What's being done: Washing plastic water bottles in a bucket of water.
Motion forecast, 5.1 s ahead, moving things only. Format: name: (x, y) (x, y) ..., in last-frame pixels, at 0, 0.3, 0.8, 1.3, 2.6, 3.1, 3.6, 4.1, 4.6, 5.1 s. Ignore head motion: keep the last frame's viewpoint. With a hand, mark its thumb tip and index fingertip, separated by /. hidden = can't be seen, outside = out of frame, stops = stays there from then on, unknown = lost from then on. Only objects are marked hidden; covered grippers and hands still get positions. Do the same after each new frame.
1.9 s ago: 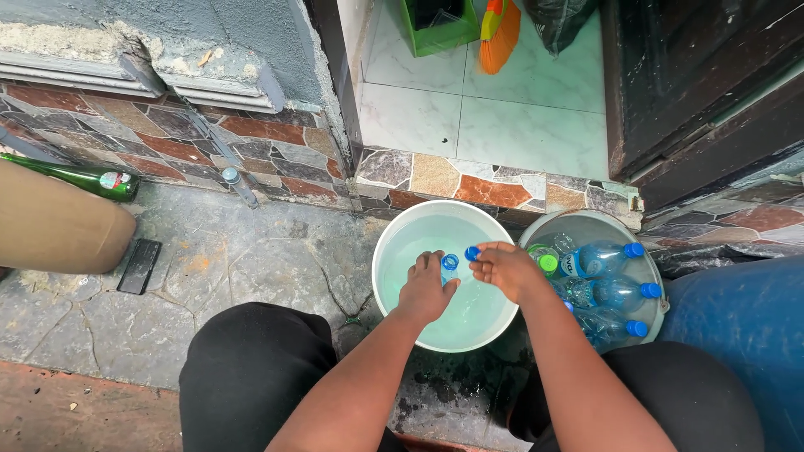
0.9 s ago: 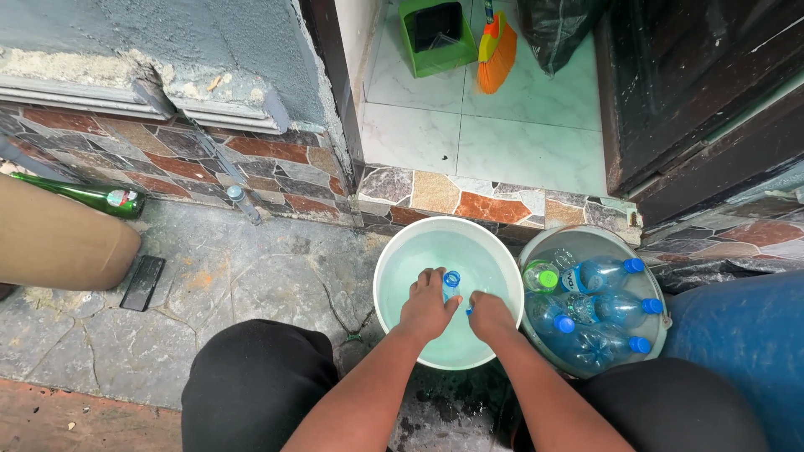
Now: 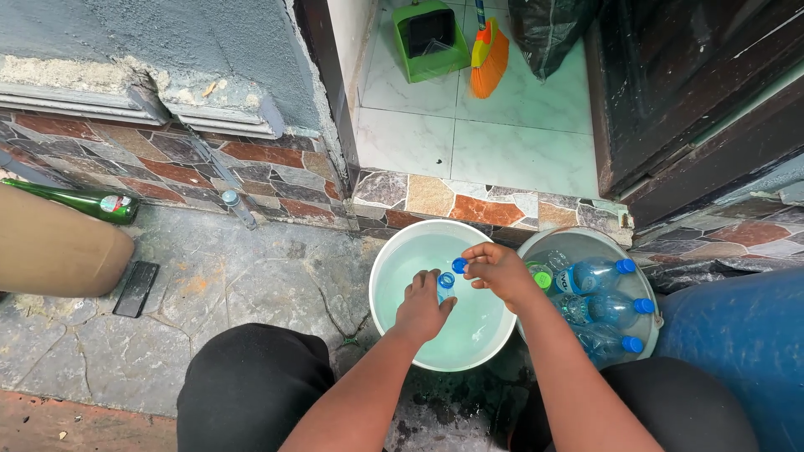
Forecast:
blue bottle cap: (460, 265) (458, 266) (465, 305) (467, 303) (458, 264) (459, 315) (468, 268) (460, 264) (469, 310) (464, 295)
right hand: (467, 268)/(465, 257) (465, 271)/(462, 262) (468, 307)/(469, 299) (469, 307)/(471, 296) (464, 272)/(463, 262) (464, 312)/(467, 304) (476, 272)/(476, 265) (464, 271)/(464, 258) (474, 307)/(475, 299) (470, 293)/(469, 289)

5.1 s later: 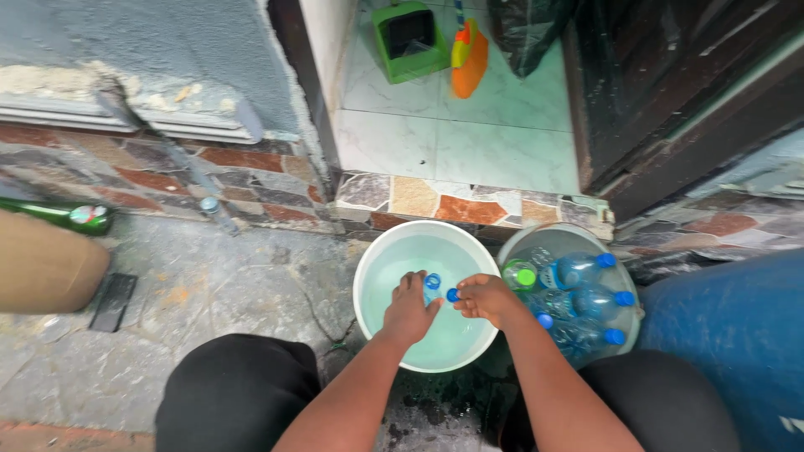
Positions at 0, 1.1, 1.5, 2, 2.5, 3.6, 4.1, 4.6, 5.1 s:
blue bottle cap: (452, 295) (447, 276) (442, 277) (436, 278) (434, 266) (444, 301) (435, 269) (455, 284) (449, 316)
right hand: (458, 293)/(457, 289) (448, 278)/(450, 271) (445, 316)/(442, 308) (444, 279)/(444, 273) (440, 273)/(438, 259) (452, 299)/(452, 296) (440, 274)/(440, 263) (457, 286)/(460, 277) (457, 313)/(457, 308)

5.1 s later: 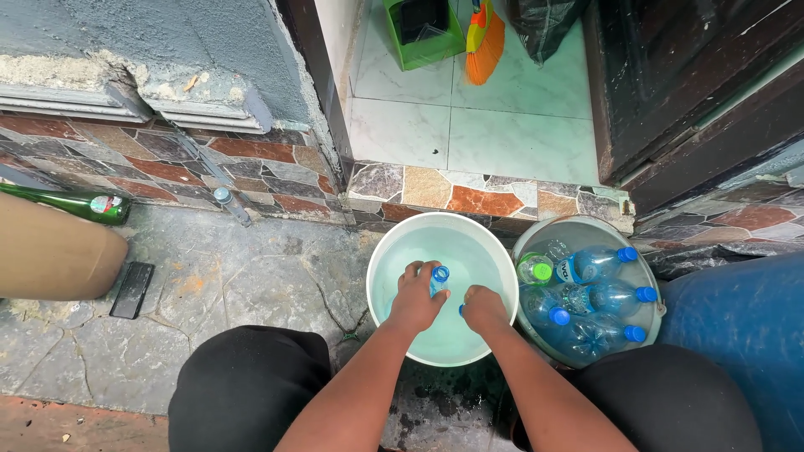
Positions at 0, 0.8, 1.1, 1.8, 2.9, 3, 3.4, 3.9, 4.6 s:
blue bottle cap: (461, 309) (456, 265) (449, 264) (455, 303) (448, 260) (449, 258) (472, 288) (457, 289) (450, 259)
right hand: (469, 306)/(469, 301) (465, 265)/(463, 257) (456, 272)/(453, 258) (461, 302)/(460, 297) (453, 269)/(451, 256) (455, 267)/(453, 255) (476, 291)/(475, 282) (465, 290)/(467, 285) (458, 264)/(459, 249)

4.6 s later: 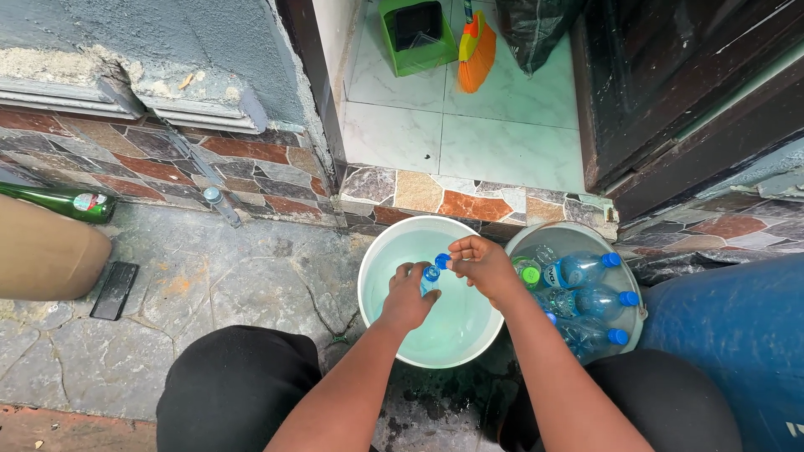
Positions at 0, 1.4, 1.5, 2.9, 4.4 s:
blue bottle cap: (442, 261) (452, 287) (454, 277) (444, 315) (448, 278)
right hand: (450, 266)/(450, 252) (461, 287)/(460, 281) (463, 279)/(463, 272) (452, 316)/(453, 304) (455, 281)/(453, 268)

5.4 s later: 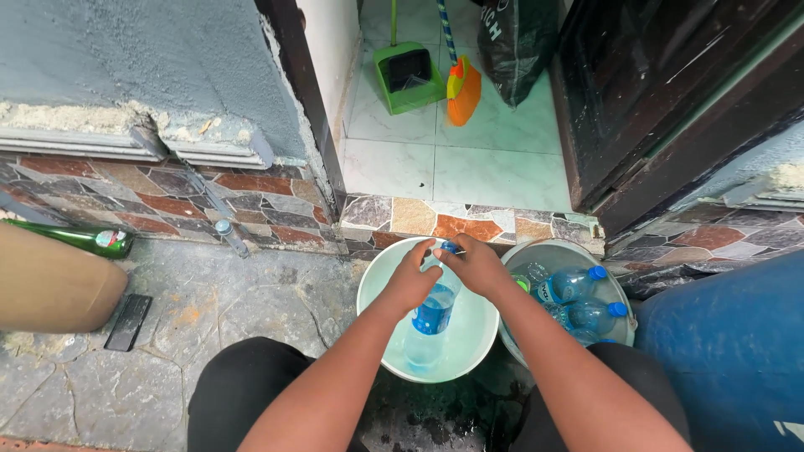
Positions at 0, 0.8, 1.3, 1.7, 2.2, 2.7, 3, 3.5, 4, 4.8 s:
clear plastic water bottle with blue label: (432, 311) (447, 290) (444, 297) (446, 302) (440, 310) (434, 305) (429, 305) (430, 294) (438, 283) (447, 276)
left hand: (442, 270)/(432, 239) (460, 229)/(455, 211) (443, 240)/(448, 219) (451, 246)/(454, 220) (449, 253)/(436, 202) (454, 254)/(455, 216) (456, 256)/(451, 216) (459, 246)/(450, 228) (457, 249)/(452, 220) (446, 241)/(443, 211)
right hand: (438, 253)/(452, 245) (450, 241)/(451, 232) (445, 254)/(451, 230) (454, 260)/(468, 214) (453, 272)/(465, 213) (452, 269)/(459, 228) (450, 273)/(466, 221) (454, 264)/(461, 257) (463, 244)/(462, 216) (460, 249)/(461, 204)

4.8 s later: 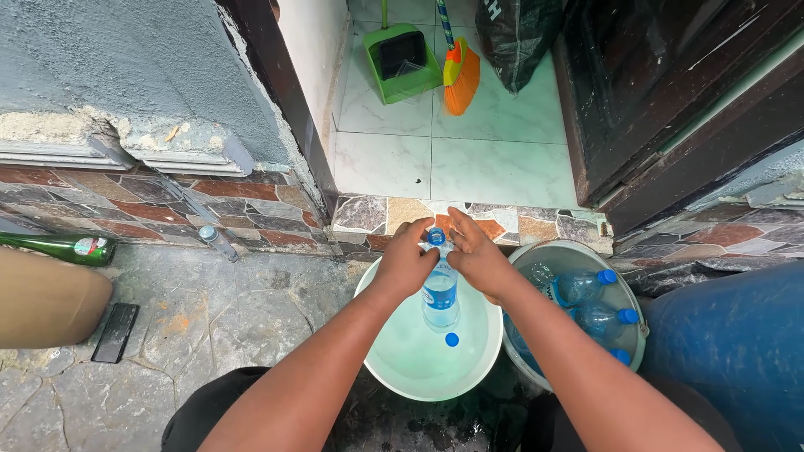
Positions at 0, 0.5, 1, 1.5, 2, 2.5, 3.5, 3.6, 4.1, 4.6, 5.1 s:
clear plastic water bottle with blue label: (440, 289) (449, 294) (448, 299) (436, 291) (420, 286) (416, 285) (429, 280) (434, 277) (439, 271) (442, 273) (448, 271)
left hand: (436, 252)/(433, 219) (447, 253)/(425, 240) (446, 255)/(430, 240) (441, 247)/(439, 241) (440, 245)/(443, 226) (443, 245)/(441, 221) (452, 248)/(436, 219) (453, 246)/(440, 228) (447, 244)/(438, 243) (444, 247)/(444, 229) (450, 249)/(441, 250)
right hand: (452, 260)/(452, 209) (448, 264)/(453, 221) (452, 256)/(455, 215) (452, 255)/(454, 217) (450, 254)/(459, 219) (454, 246)/(456, 210) (444, 263)/(444, 233) (446, 258)/(446, 231) (459, 242)/(460, 213) (461, 242)/(465, 213) (467, 232)/(467, 200)

